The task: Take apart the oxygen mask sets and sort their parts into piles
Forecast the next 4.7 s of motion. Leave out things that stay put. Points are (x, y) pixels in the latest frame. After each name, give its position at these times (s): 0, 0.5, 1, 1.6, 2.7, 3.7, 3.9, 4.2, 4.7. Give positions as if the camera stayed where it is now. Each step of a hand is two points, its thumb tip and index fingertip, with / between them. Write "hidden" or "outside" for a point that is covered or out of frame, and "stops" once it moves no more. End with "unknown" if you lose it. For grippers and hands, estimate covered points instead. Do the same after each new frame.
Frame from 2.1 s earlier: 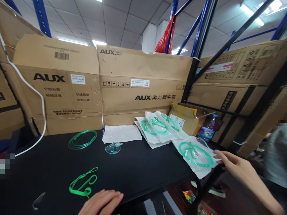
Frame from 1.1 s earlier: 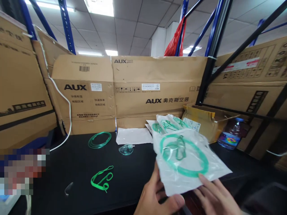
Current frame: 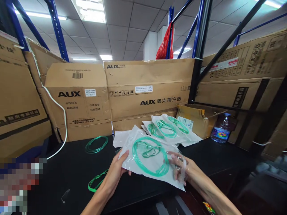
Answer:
white and clear plastic pouch: (152, 158) (144, 158) (130, 138) (135, 137) (131, 137) stops
coiled green oxygen tubing: (151, 156) (157, 160) (174, 166) (171, 166) (151, 174) (154, 168) stops
clear green oxygen mask: (149, 150) (154, 155) (163, 160) (158, 162) (143, 169) (124, 168) (127, 174) hidden hidden
green elastic strap: (151, 151) (157, 155) (170, 164) (169, 166) (148, 174) (138, 172) (142, 181) (140, 179) (137, 175)
left hand: (132, 150)/(135, 148) (124, 140)/(121, 149) (113, 132)/(110, 129) (133, 140)/(132, 137) (146, 156)/(142, 169) (127, 161)/(128, 167) (127, 161)/(129, 167) (134, 156)/(135, 157) (152, 158)/(150, 155)
right hand: (171, 155)/(166, 155) (169, 156)/(166, 156) (184, 164)/(180, 164) (180, 164)/(176, 165) (152, 162)/(149, 163) (152, 155)/(150, 159) (150, 159)/(143, 152) (166, 163)/(159, 161) (165, 178)/(161, 180)

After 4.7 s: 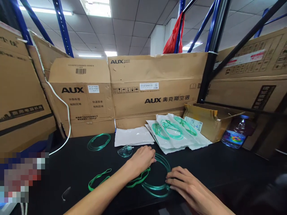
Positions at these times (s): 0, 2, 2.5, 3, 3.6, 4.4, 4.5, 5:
coiled green oxygen tubing: (156, 175) (96, 142) (92, 144) stops
clear green oxygen mask: hidden (125, 175) (123, 175) (133, 165) (137, 155) (151, 148) (149, 150) (149, 156)
green elastic strap: (139, 179) (139, 179) (138, 180) (130, 188) (130, 190) (137, 174) (135, 178) (140, 187)
left hand: (156, 161)/(154, 157) (94, 137)/(91, 135) (120, 178)/(122, 169) (124, 160)/(128, 161) (130, 162)/(130, 159) (130, 164)/(130, 172) (133, 164)/(135, 165) (137, 169)/(139, 173)

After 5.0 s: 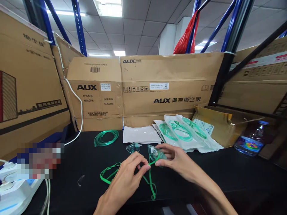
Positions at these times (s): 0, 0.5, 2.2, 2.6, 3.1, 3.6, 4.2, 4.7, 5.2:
clear green oxygen mask: (157, 155) (160, 150) hidden (152, 155) (144, 162) (141, 157) (143, 167) (147, 166) (144, 165)
green elastic strap: (152, 181) (149, 178) (127, 161) (117, 178) (116, 169) stops
small metal nose clip: hidden hidden hidden hidden (138, 161) (136, 154) (140, 161) (146, 159) (144, 159)
left hand: (148, 164)/(149, 168) (142, 157)/(142, 160) (117, 144)/(117, 142) (109, 162)/(111, 162) (118, 157)/(119, 152) (136, 150)/(139, 154) (140, 161)/(140, 160) (146, 162)/(145, 164) (144, 161)/(144, 165)

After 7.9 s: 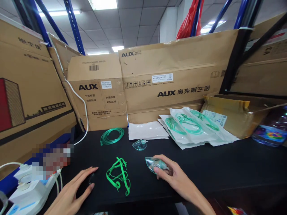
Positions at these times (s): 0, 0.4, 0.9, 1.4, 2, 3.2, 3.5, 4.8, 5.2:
clear green oxygen mask: (156, 165) (157, 165) (156, 155) (144, 143) (139, 146) stops
white and clear plastic pouch: (208, 122) (208, 122) (208, 122) (208, 122) (208, 122) (208, 122) (208, 122) (208, 122) (197, 118)
coiled green oxygen tubing: (205, 120) (205, 120) (205, 120) (205, 120) (205, 120) (205, 120) (205, 120) (205, 120) (198, 118)
left hand: (92, 183)/(97, 169) (114, 189)/(117, 166) (126, 169)/(127, 152) (137, 146)/(136, 145) (132, 149)/(132, 146) (129, 140)/(125, 143) (128, 135)/(125, 142) (127, 132)/(126, 139) (127, 133)/(127, 140)
right hand: (153, 167)/(151, 162) (154, 168)/(153, 161) (153, 158)/(152, 150) (146, 145)/(144, 139) (141, 148)/(139, 141) (147, 135)/(147, 133) unknown

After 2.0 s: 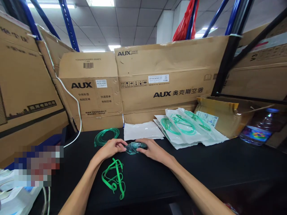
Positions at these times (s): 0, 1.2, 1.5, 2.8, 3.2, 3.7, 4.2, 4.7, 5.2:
white and clear plastic pouch: (200, 122) (200, 122) (200, 122) (200, 122) (192, 118) (203, 111) (155, 159) (154, 157) (148, 155)
coiled green oxygen tubing: (198, 121) (198, 121) (198, 121) (198, 121) (192, 118) (204, 114) (153, 156) (152, 155) (146, 153)
green elastic strap: hidden hidden hidden hidden hidden hidden (156, 159) (162, 163) (156, 163)
left hand: (128, 149)/(128, 147) (124, 140)/(121, 144) (124, 136)/(120, 142) (122, 133)/(122, 140) (123, 133)/(122, 140) (124, 129)/(124, 136) (142, 132)/(149, 143) (139, 137)/(144, 141) (133, 137)/(137, 140)
right hand: (137, 149)/(135, 141) (143, 135)/(143, 133) unknown

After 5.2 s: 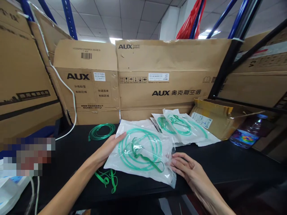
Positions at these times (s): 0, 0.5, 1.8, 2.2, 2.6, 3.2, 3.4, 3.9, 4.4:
white and clear plastic pouch: (143, 152) (148, 155) (139, 128) stops
coiled green oxygen tubing: (140, 150) (148, 154) (175, 166) (167, 162) (163, 163) (158, 169) (158, 169) (157, 167) (158, 166)
clear green oxygen mask: (137, 147) (147, 149) (161, 160) (152, 160) (149, 161) (149, 170) (149, 170) (138, 170) (136, 171)
green elastic strap: (149, 160) (148, 159) (180, 176) (170, 172) (168, 178) (166, 180) (165, 182) (151, 191) (137, 193)
left hand: (128, 133)/(132, 136) (136, 131)/(139, 139) (137, 129)/(137, 126) (149, 134)/(149, 130) (159, 151)/(154, 151) (153, 155)/(151, 168) (152, 157)/(150, 169) (141, 156)/(140, 160) (157, 156)/(156, 148)
right hand: (173, 159)/(173, 156) (156, 162)/(158, 162) (183, 164)/(185, 174) (172, 161)/(169, 159) (171, 151)/(165, 147) (156, 157)/(154, 159) (157, 157)/(154, 162) (151, 157)/(146, 152) (181, 185)/(173, 171)

